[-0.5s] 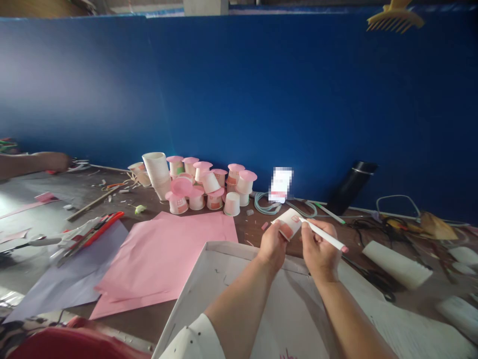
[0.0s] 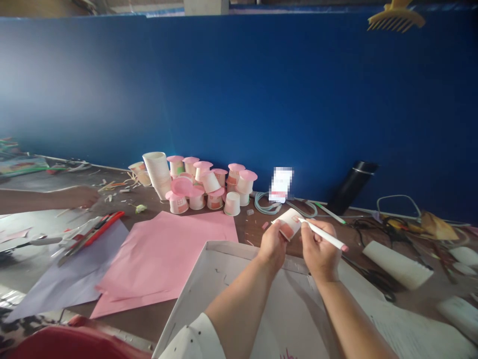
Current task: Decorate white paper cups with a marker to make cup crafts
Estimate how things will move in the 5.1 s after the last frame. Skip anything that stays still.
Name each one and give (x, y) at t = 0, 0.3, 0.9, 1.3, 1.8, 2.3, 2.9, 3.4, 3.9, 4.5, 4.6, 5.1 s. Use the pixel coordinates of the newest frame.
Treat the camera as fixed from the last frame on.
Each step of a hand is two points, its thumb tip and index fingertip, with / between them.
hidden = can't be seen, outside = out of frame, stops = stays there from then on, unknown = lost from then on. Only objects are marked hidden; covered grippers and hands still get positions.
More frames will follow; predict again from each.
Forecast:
white marker with pink end: (323, 234) (323, 234) (322, 234) (322, 234) (321, 235) (320, 235) (320, 235) (326, 235) (324, 234) (321, 237) (321, 236) (314, 230)

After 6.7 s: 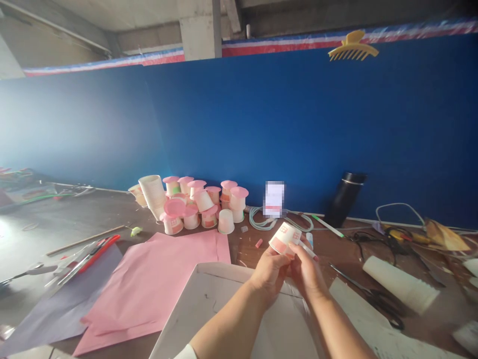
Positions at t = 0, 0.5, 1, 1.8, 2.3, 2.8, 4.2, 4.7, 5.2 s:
white paper cup with pink drawings: (285, 238) (283, 238) (279, 237) (275, 235) (274, 234) (271, 229) stops
left hand: (297, 260)/(298, 238) (291, 257)/(292, 235) (287, 254)/(282, 235) (284, 250)/(281, 231) (284, 250)/(283, 227) (278, 242)/(274, 234) (279, 243)/(276, 227) (280, 242)/(277, 229) (280, 243)/(278, 232)

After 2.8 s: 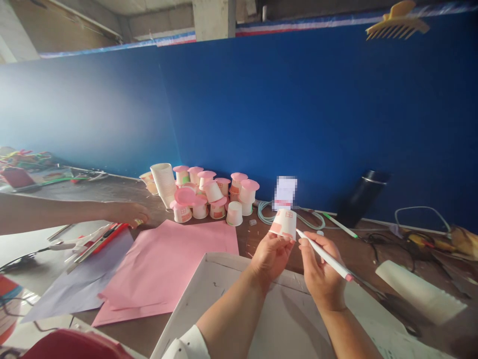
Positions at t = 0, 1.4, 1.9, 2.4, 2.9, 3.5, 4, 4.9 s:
left hand: (291, 238)/(287, 229) (293, 239)/(290, 222) (294, 238)/(290, 225) (294, 239)/(291, 228) (297, 244)/(297, 229) (299, 245)/(298, 227) (299, 244)/(299, 225) (292, 240)/(289, 225)

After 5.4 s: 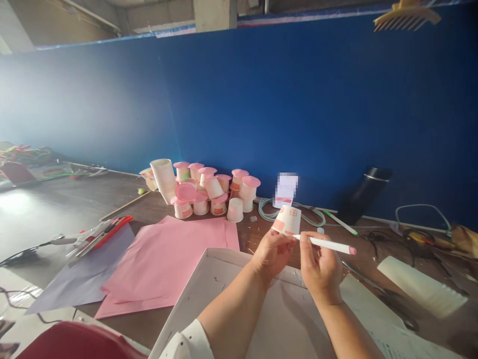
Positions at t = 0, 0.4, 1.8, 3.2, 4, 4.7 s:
left hand: (295, 236)/(293, 220) (295, 237)/(294, 224) (295, 237)/(291, 221) (297, 238)/(294, 220) (301, 239)/(300, 219) (302, 248)/(305, 225)

